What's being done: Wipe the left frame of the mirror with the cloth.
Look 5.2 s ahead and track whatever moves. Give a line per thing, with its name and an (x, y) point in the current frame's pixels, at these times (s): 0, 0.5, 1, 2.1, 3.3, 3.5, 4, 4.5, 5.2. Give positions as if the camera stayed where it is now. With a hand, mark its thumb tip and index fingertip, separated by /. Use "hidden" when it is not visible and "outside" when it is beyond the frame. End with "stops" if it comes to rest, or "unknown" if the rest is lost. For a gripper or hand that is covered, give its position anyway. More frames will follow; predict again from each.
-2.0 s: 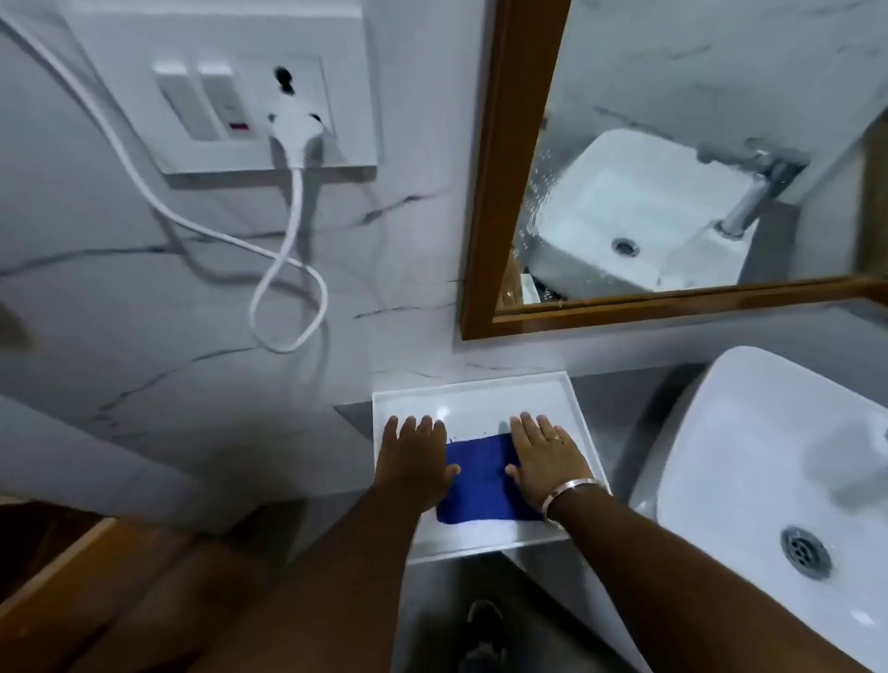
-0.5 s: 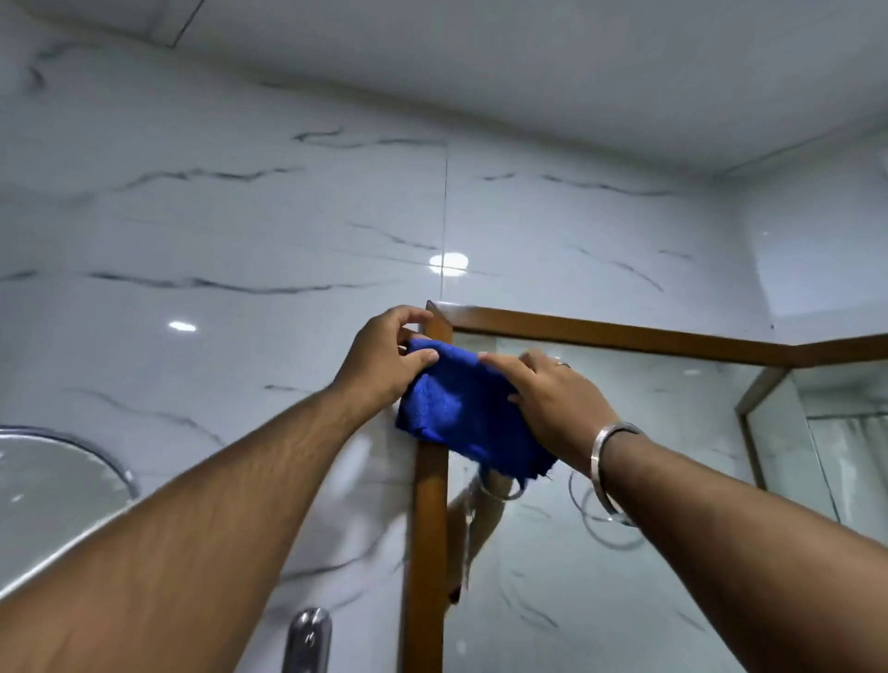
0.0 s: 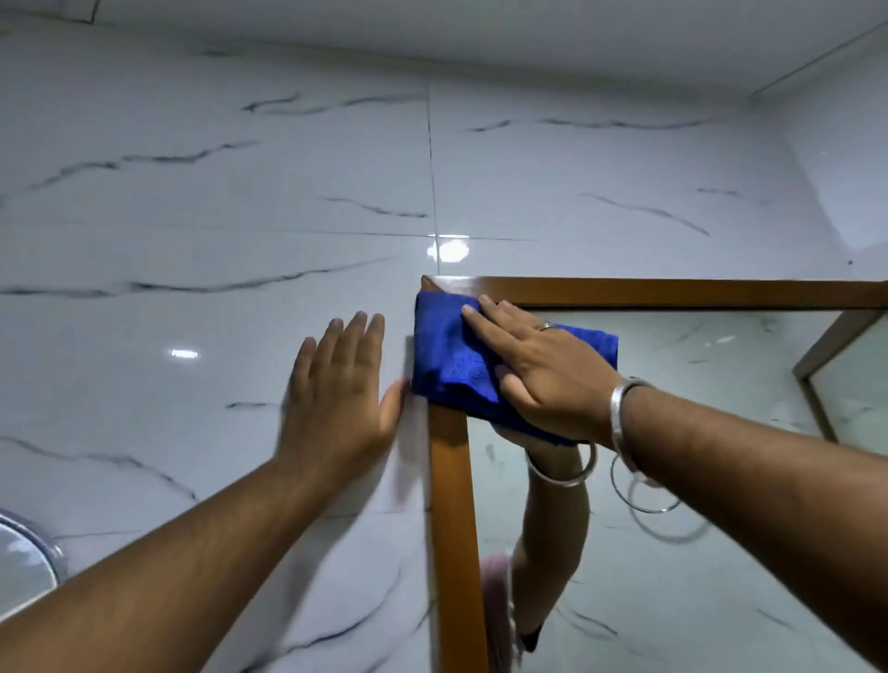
blue cloth: (486, 364) (487, 429) (481, 346) (480, 418) outside (488, 485) outside outside outside
left hand: (402, 377)/(373, 324) (403, 402)/(385, 335) (400, 406)/(382, 343) (398, 458)/(383, 388) (401, 538)/(381, 453) (400, 541)/(380, 457) (403, 552)/(382, 463) outside/(398, 634) outside
right hand: (499, 363)/(471, 306) (472, 464)/(468, 386) (471, 353)/(480, 294) (472, 417)/(476, 357) outside/(494, 624) (475, 496)/(483, 422) outside/(494, 672) outside/(498, 609) outside

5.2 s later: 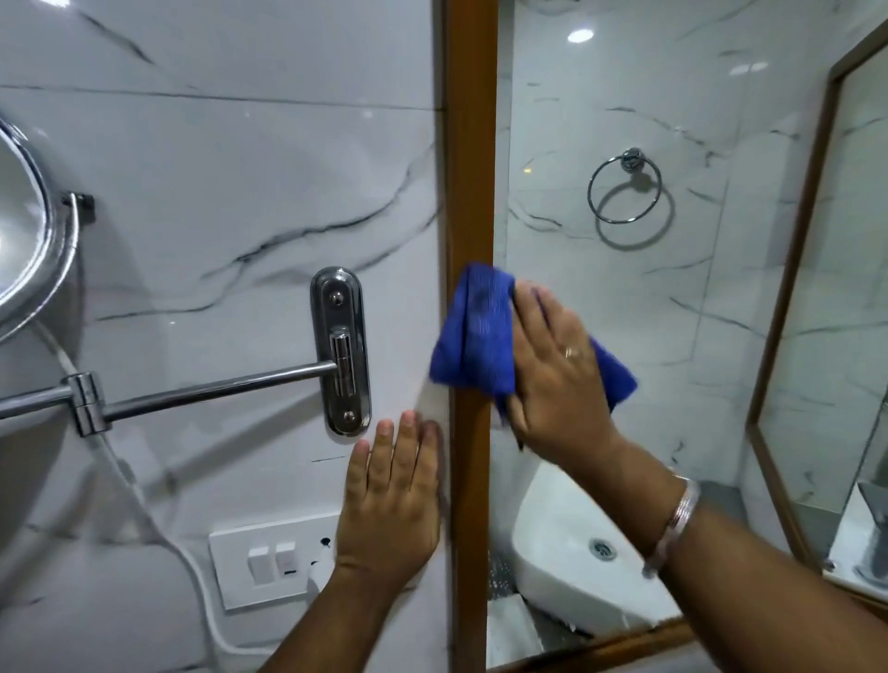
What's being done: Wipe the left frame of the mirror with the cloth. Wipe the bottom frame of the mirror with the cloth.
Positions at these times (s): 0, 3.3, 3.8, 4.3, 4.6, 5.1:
blue cloth: (509, 347) (701, 583) (744, 572) (785, 561) (784, 557) (728, 576)
left hand: (424, 477)/(420, 421) (568, 492)/(618, 424) (545, 496)/(594, 426) (529, 514)/(579, 442) (562, 506)/(615, 431) (562, 515)/(636, 457)
right hand: (494, 378)/(505, 300) (710, 581)/(709, 587) unknown

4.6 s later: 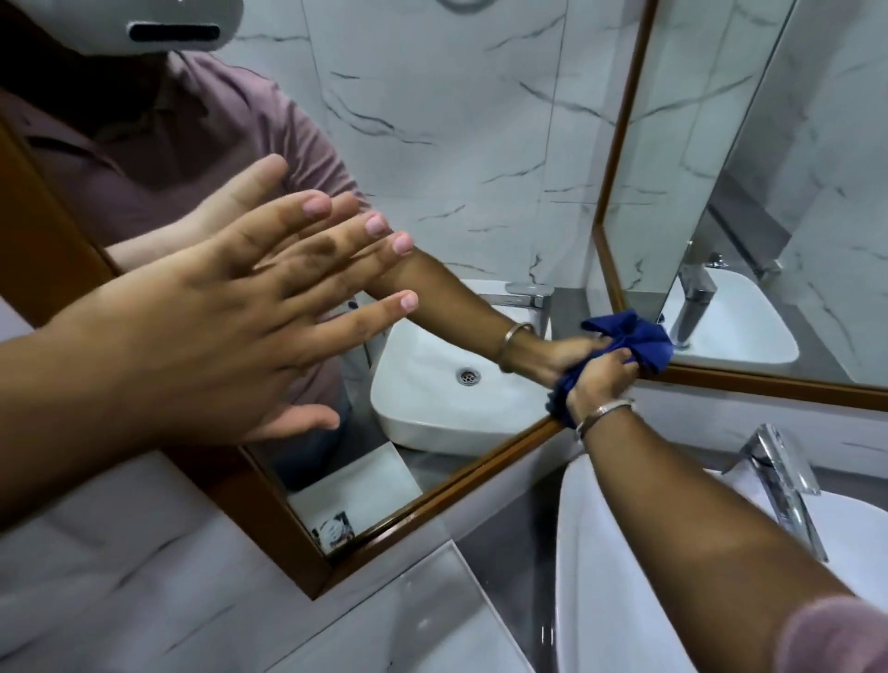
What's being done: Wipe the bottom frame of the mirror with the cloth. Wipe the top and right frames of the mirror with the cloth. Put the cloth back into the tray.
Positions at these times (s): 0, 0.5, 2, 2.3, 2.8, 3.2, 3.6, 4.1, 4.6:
blue cloth: (615, 352) (567, 384) outside outside hidden hidden (286, 431) (296, 500) outside
left hand: (342, 393)/(403, 266) (341, 407)/(434, 300) outside outside unknown
right hand: (626, 353)/(620, 351) (570, 381)/(581, 377) outside outside unknown

